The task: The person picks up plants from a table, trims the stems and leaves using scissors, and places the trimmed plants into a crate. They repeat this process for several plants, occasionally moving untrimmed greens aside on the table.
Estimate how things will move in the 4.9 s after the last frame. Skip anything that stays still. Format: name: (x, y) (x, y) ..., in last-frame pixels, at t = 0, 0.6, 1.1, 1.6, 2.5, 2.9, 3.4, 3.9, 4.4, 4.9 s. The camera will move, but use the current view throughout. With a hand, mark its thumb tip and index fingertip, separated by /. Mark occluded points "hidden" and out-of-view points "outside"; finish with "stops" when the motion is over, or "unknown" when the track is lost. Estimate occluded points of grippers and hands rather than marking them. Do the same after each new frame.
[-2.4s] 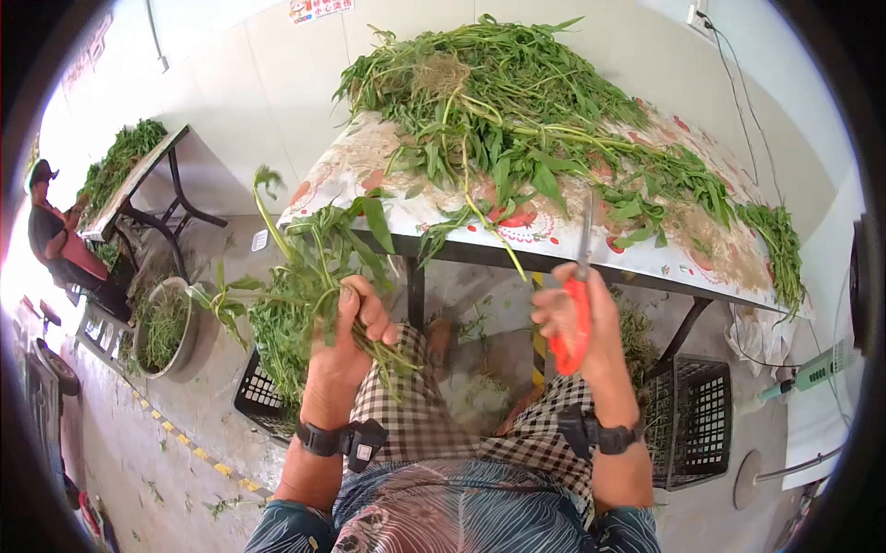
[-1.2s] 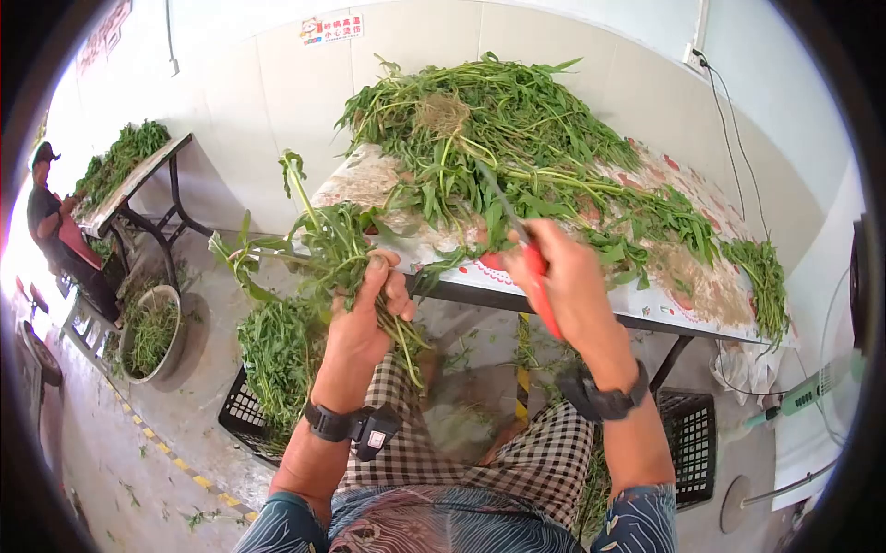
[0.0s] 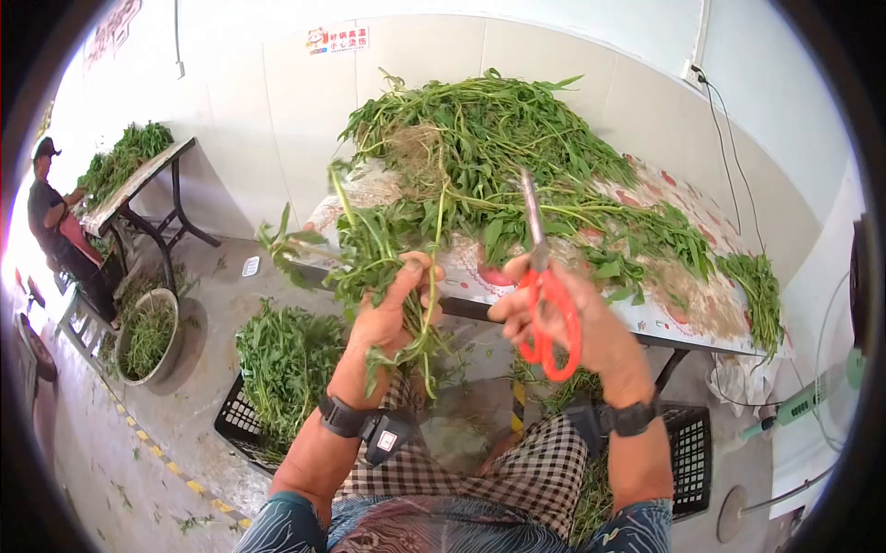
red-handled scissors: (540, 276) (510, 219) (480, 209) (530, 205) (478, 191) (488, 175) (593, 81) (635, 119) (604, 246) (578, 269)
bunch of leafy green stems: (371, 263) (336, 249) (335, 247) (291, 245) (326, 246) (325, 243) (322, 243) (328, 241) (386, 256) (352, 267)
leafy plant with brown root ball: (440, 180) (439, 169) (431, 167) (439, 169) (439, 169) (441, 163) (522, 121) (558, 164) (548, 232) (538, 223)
left hand: (414, 263)/(422, 260) (368, 239)/(367, 222) (365, 241)/(363, 227) (331, 226)/(341, 220) (365, 225)/(376, 231) (370, 226)/(387, 225) (368, 230)/(378, 235) (373, 229)/(385, 231) (435, 256)/(443, 260) (393, 253)/(402, 258)
right hand: (534, 291)/(512, 274) (508, 202)/(513, 247) (464, 200)/(480, 230) (531, 182)/(519, 214) (488, 191)/(480, 179) (486, 185)/(487, 165) (568, 83)/(572, 71) (619, 128)/(616, 113) (584, 252)/(590, 250) (561, 268)/(568, 245)

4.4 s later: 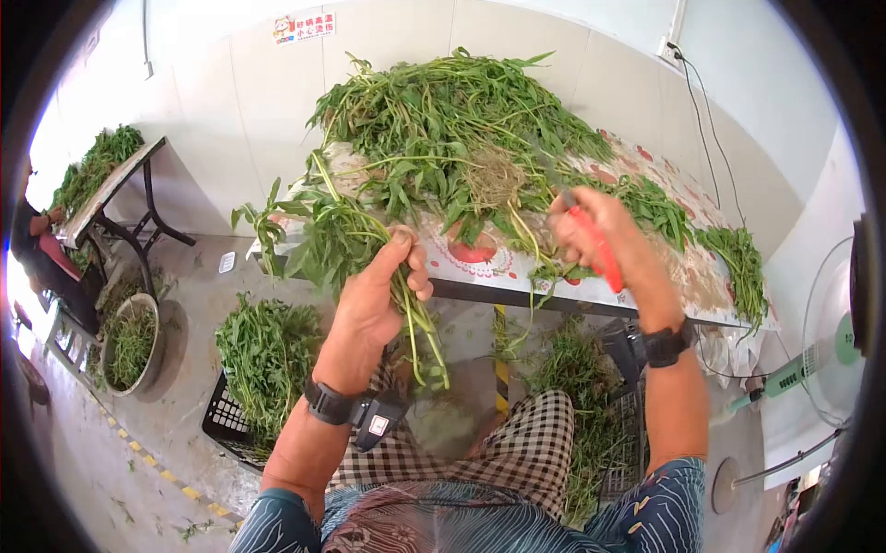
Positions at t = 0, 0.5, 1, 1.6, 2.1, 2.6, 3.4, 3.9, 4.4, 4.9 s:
red-handled scissors: (577, 217) (552, 243) (463, 135) (450, 142) (460, 177) (507, 242) (463, 229) (484, 237) (651, 57) hidden
bunch of leafy green stems: (350, 238) (316, 251) (274, 264) (303, 223) (312, 223) (304, 236) (304, 238) (295, 247) stops
leafy plant with brown root ball: (518, 205) (508, 197) (488, 201) (488, 209) (460, 203) (472, 203) (440, 198) (451, 213) (624, 81) (668, 55)
left hand: (400, 235)/(410, 238) (357, 234)/(367, 239) (310, 233)/(318, 233) (353, 201)/(367, 193) (360, 202)/(370, 207) (346, 214)/(353, 209) (360, 236)/(370, 227) (350, 240)/(350, 230) (347, 240)/(350, 230) (341, 240)/(345, 231)
right hand: (556, 223)/(563, 222) (533, 241)/(541, 218) (460, 141)/(461, 119) (456, 150)/(445, 124) (446, 191)/(448, 152) (507, 223)/(482, 246) (455, 247)/(469, 262) (488, 249)/(495, 224) (643, 57)/(649, 41) unknown

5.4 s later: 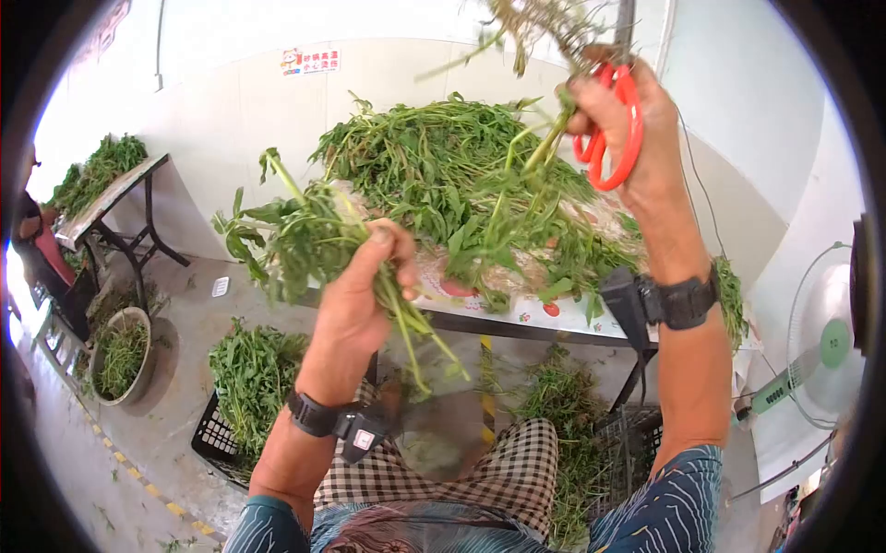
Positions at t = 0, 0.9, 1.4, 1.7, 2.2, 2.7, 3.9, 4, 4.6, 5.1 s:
red-handled scissors: (617, 86) (482, 221) (534, 294) (476, 378) (450, 346) (448, 369) (525, 399) (531, 398) (540, 397) (531, 398)
bunch of leafy green stems: (324, 242) (324, 315) (318, 336) (328, 329) (333, 327) (342, 340) (428, 236) (454, 234) (420, 242) (362, 272)
leafy plant with brown root ball: (556, 118) (452, 243) (435, 248) (435, 248) (435, 248) (435, 248) (435, 248) (435, 248) (435, 248) (428, 232)
left hand: (380, 232)/(393, 235) (380, 329)/(383, 318) (368, 342)/(371, 336) (380, 351)/(382, 341) (386, 353)/(388, 338) (395, 356)/(403, 341) (487, 272)/(498, 269) (503, 283)/(508, 287) (455, 260)/(465, 257) (411, 285)/(420, 277)
right hand: (578, 82)/(587, 62) (462, 229)/(466, 218) (566, 279)/(499, 276) (484, 387)/(462, 379) (447, 349)/(436, 357) (424, 392)/(434, 357) (537, 405)/(499, 385) (542, 407)/(504, 388) (550, 404)/(514, 389) (537, 403)/(505, 392)

